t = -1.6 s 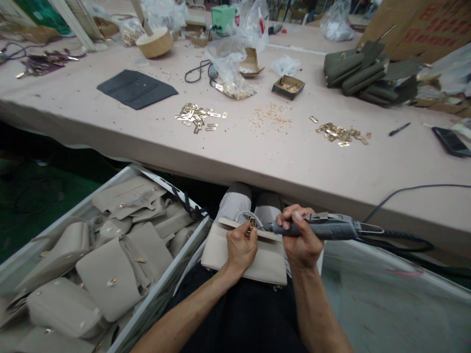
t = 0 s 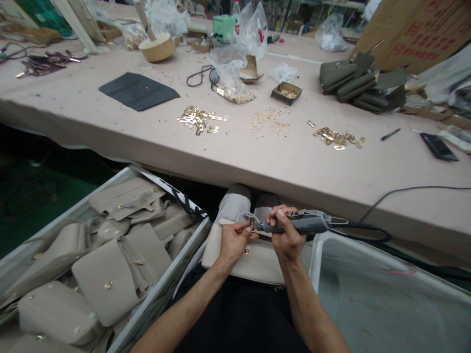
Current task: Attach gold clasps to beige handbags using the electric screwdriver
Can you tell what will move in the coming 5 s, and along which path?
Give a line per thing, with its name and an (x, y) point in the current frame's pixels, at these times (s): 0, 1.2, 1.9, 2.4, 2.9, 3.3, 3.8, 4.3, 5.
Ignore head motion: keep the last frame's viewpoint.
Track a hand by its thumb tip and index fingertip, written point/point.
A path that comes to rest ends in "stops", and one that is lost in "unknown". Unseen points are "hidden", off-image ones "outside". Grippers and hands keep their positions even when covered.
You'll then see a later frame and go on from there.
right hand: (279, 213)/(282, 217) (290, 210)/(291, 215) (291, 211)/(292, 215) (292, 211)/(294, 214) stops

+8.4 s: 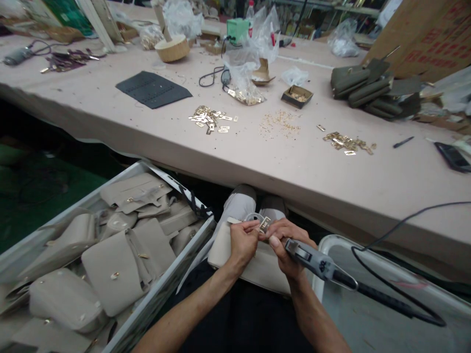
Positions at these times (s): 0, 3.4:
grey electric screwdriver: (311, 259) (290, 220)
beige handbag: (250, 259) (159, 243)
left hand: (261, 229)/(261, 221) (162, 233)/(155, 232)
right hand: (272, 239)/(272, 244) (286, 215)/(285, 215)

